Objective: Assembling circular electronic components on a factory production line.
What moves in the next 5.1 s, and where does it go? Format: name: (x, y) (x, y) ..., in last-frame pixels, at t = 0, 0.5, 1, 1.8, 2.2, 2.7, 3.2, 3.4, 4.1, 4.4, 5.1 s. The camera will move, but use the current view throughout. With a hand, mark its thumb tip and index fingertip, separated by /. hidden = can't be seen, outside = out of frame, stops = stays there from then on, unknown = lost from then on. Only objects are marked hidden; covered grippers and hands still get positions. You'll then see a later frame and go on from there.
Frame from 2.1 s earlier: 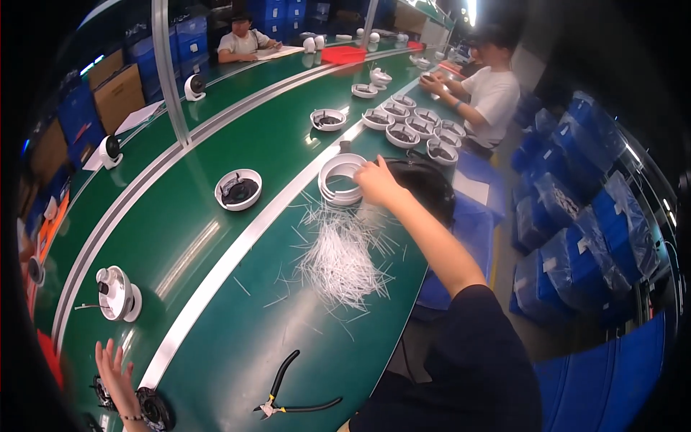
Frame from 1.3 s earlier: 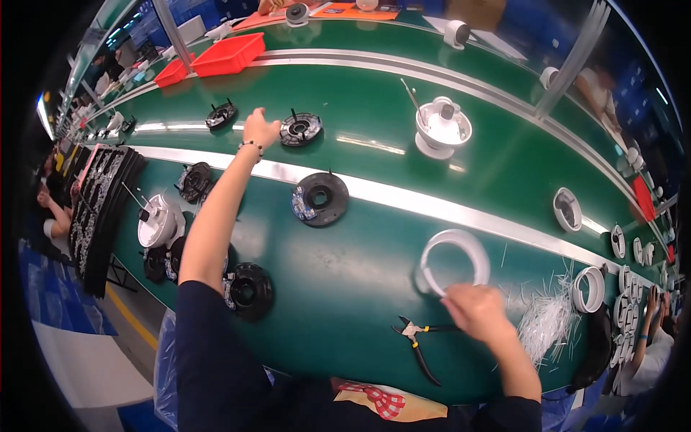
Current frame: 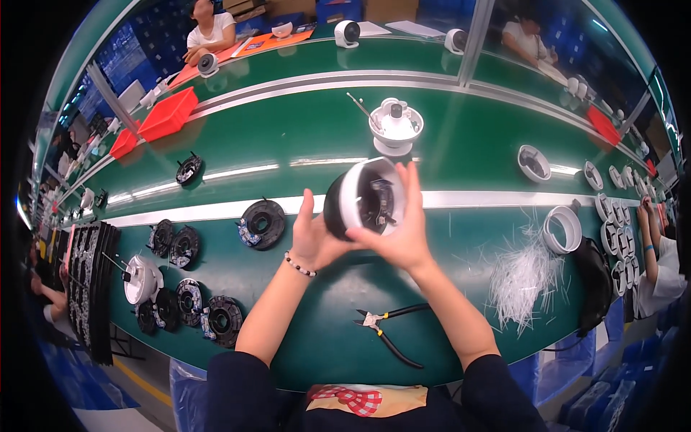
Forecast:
white plastic ring: (373, 199) (352, 214) (353, 216) (351, 219) (340, 233) (341, 221) (342, 225) (363, 218) (382, 153) (394, 148) (394, 148)
white plastic ring: (561, 229) (561, 229) (561, 229) (561, 229) (561, 229) (561, 229) (561, 229) (561, 229) (558, 227) (570, 225) (383, 242)
black disc with circuit board: (357, 204) (355, 221) (353, 219) (352, 221) (343, 232) (343, 221) (343, 227) (366, 218) (378, 153) (394, 149) (394, 149)
black disc with circuit board: (189, 170) (189, 170) (189, 170) (189, 170) (189, 170) (189, 170) (189, 170) (189, 170) (189, 170) (189, 170) (292, 154)
left hand: (308, 187)/(363, 186) (320, 186)/(364, 188) (325, 184)/(367, 186) (328, 192)/(365, 193) (318, 191)/(357, 198) (305, 187)/(361, 188) (306, 202)/(358, 196) (337, 218)/(363, 201) (330, 136)/(337, 139) (282, 121)/(279, 117) (303, 158)/(304, 156)
right hand: (353, 233)/(415, 164) (342, 256)/(394, 171) (348, 262)/(381, 170) (347, 266)/(365, 179) (351, 276)/(347, 188) (338, 265)/(364, 174) (331, 265)/(372, 181) (337, 264)/(387, 180) (553, 251)/(550, 245) (576, 234)/(580, 234) (402, 270)/(383, 213)

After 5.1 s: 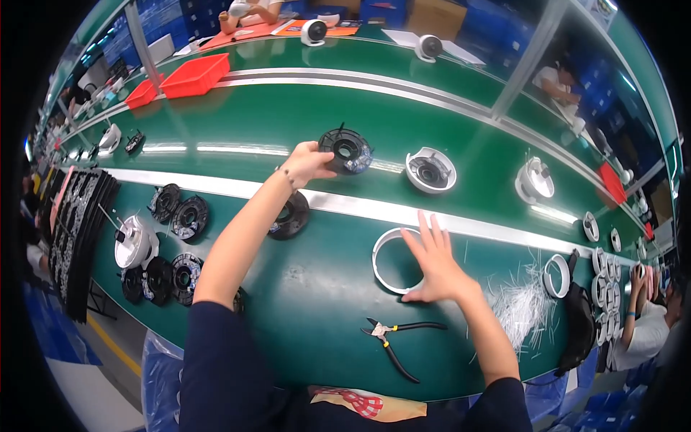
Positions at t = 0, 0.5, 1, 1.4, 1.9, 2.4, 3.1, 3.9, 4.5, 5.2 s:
white plastic ring: (401, 260) (461, 227) (398, 245) (408, 241) (387, 249) (388, 250) (430, 230) (413, 171) stops
white plastic ring: (556, 275) (556, 275) (556, 275) (556, 275) (556, 275) (556, 275) (556, 275) (560, 264) (399, 271) (378, 252)
black disc with circuit board: (345, 150) (411, 213) (420, 252) (414, 247) (401, 249) (399, 249) (440, 234) (412, 173) stops
black disc with circuit board: (288, 215) (288, 215) (288, 215) (288, 215) (288, 215) (288, 215) (288, 215) (288, 215) (309, 235) (344, 253)
left hand: (334, 154)/(334, 152) (380, 225)/(371, 200) (346, 211)/(393, 215) (359, 216)/(393, 215) (344, 208)/(398, 216) (337, 209)/(397, 216) (374, 190)/(404, 194) (295, 184)/(292, 162) (293, 238)/(293, 221) (346, 271)/(331, 239)
right hand: (412, 291)/(408, 231) (463, 245)/(459, 200) (374, 286)/(423, 203) (388, 274)/(423, 198) (361, 288)/(411, 210) (365, 287)/(404, 206) (410, 278)/(462, 217) (538, 275)/(543, 274) (398, 300)/(397, 235) (375, 286)/(400, 212)

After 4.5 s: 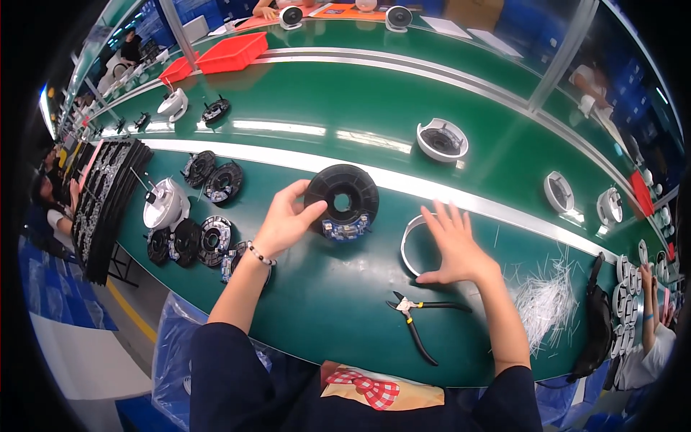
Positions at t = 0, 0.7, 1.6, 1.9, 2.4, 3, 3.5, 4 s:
white plastic ring: (428, 247) (410, 222) (359, 234) (356, 238) (357, 239) (353, 239) (354, 236) (360, 248)
black disc with circuit board: (341, 202) (376, 222) (351, 236) (353, 238) (358, 240) (353, 241) (354, 239) (360, 247)
left hand: (326, 203)/(327, 188) (375, 241)/(363, 208) (313, 222)/(354, 210) (309, 223)/(355, 210) (316, 218)/(363, 211) (316, 217)/(364, 214) (312, 225)/(361, 212) (329, 238)/(370, 226)
right hand: (424, 278)/(429, 211) (402, 256)/(434, 186) (343, 282)/(393, 191) unknown

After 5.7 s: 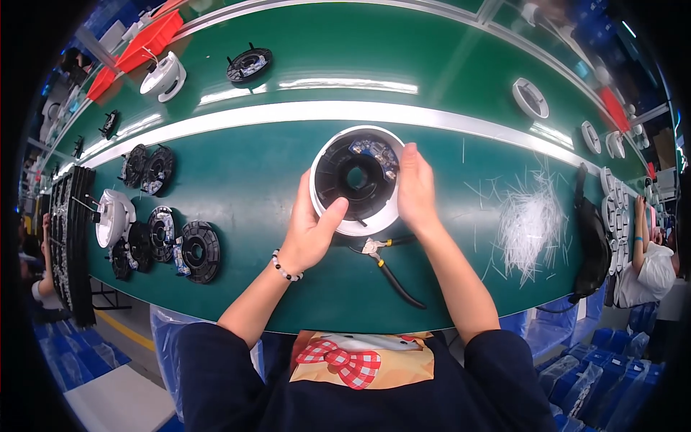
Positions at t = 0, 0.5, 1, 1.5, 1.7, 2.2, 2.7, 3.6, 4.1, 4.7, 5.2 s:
white plastic ring: (358, 180) (364, 195) (417, 213) (413, 180) (426, 110) (373, 44) stops
black disc with circuit board: (356, 176) (361, 190) (431, 198) (435, 177) (423, 113) (371, 46) stops
black disc with circuit board: (249, 65) (249, 65) (249, 65) (249, 65) (249, 65) (294, 54) (264, 112) (225, 157) stops
white motor base with wires: (163, 77) (163, 77) (163, 77) (163, 77) (163, 77) (163, 77) (163, 77) (236, 69) (336, 215) (346, 218) (351, 221)
black and yellow cutting pliers: (385, 253) (385, 253) (385, 253) (385, 253) (385, 253) (385, 253) (385, 253) (501, 230) (408, 188) (369, 184) (374, 185)
left hand: (345, 200)/(332, 162) (346, 205)/(344, 174) (377, 231)/(378, 185) (374, 197)/(387, 158) (388, 115)/(391, 114) (370, 50)/(345, 37) (281, 140)/(273, 119) (263, 78)/(264, 57) (314, 219)/(318, 170) (322, 219)/(336, 207) (320, 221)/(335, 208)
right hand: (408, 144)/(382, 154) (395, 128)/(388, 158) (402, 151)/(407, 168) (425, 146)/(422, 148) (421, 166)/(433, 119) (389, 296)/(404, 230) (393, 288)/(403, 226) (497, 256)/(469, 222) (454, 203)/(434, 152) (414, 174)/(384, 149) (412, 176)/(389, 150)

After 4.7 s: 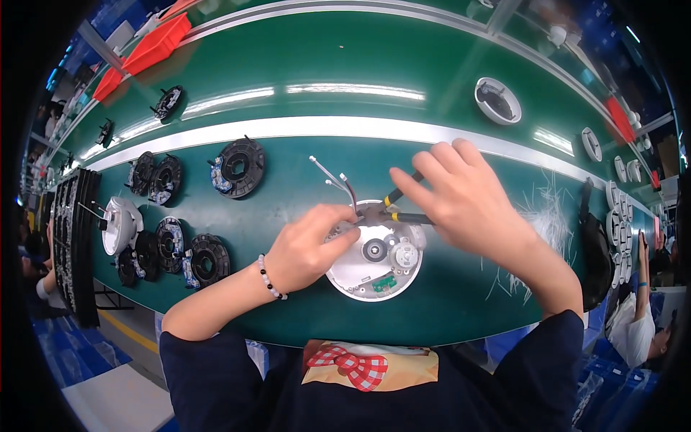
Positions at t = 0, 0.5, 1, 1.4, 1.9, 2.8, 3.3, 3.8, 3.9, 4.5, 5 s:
white motor base with wires: (374, 251) (375, 252) (373, 253) (373, 253) (373, 253) (367, 237) (362, 50) (424, 51) stops
black and yellow cutting pliers: (393, 210) (398, 211) (396, 211) (416, 212) (476, 306) (436, 275) (451, 262) stops
stack of white rings: hidden hidden hidden hidden hidden hidden hidden (217, 374) (217, 374) (250, 339) (292, 329)
left hand: (341, 242)/(357, 231) (339, 244)/(357, 232) (334, 244)/(355, 234) (329, 240)/(344, 231) (338, 64)/(352, 55) (351, 243)/(356, 230) (358, 56)/(359, 56) (111, 348)/(105, 319) (142, 366)/(136, 353) (257, 336)/(248, 335) (281, 239)/(283, 225)
right hand: (439, 200)/(410, 173) (437, 202)/(416, 175) (439, 203)/(417, 175) (463, 207)/(450, 184) (475, 316)/(489, 287) (437, 300)/(458, 274) unknown

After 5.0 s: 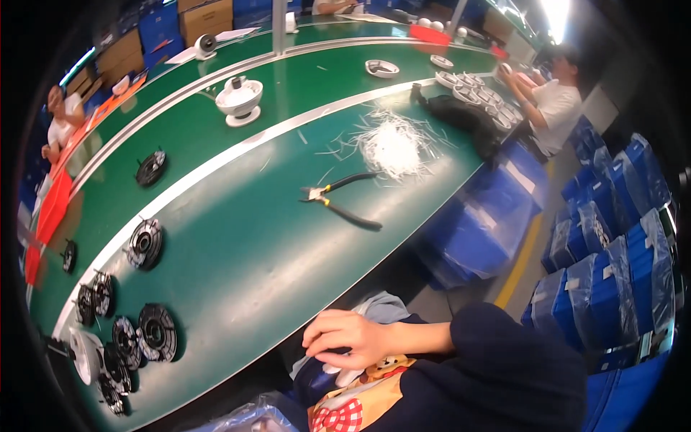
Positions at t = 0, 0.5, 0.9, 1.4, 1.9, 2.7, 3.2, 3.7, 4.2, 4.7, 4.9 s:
black disc with circuit board: (151, 167) (151, 167) (151, 167) (151, 167) (151, 167) (210, 130) (185, 212) (179, 267) stops
stack of white rings: (294, 388) (329, 242) (386, 53) (396, 90) (402, 87) stops
left hand: (231, 321)/(226, 311) (147, 283)/(158, 251) (352, 56)/(357, 54) (378, 90)/(378, 90) (380, 84)/(371, 80) outside outside outside (263, 424)/(258, 425) outside/(214, 428) outside
right hand: (324, 354)/(318, 352) (430, 133)/(444, 132) (459, 122)/(462, 117) (444, 127)/(448, 123) (453, 127)/(453, 125) (211, 141)/(203, 123) (202, 190)/(190, 195) (276, 343)/(233, 340) (265, 342)/(229, 336) (303, 373)/(255, 358) (339, 356)/(288, 332)

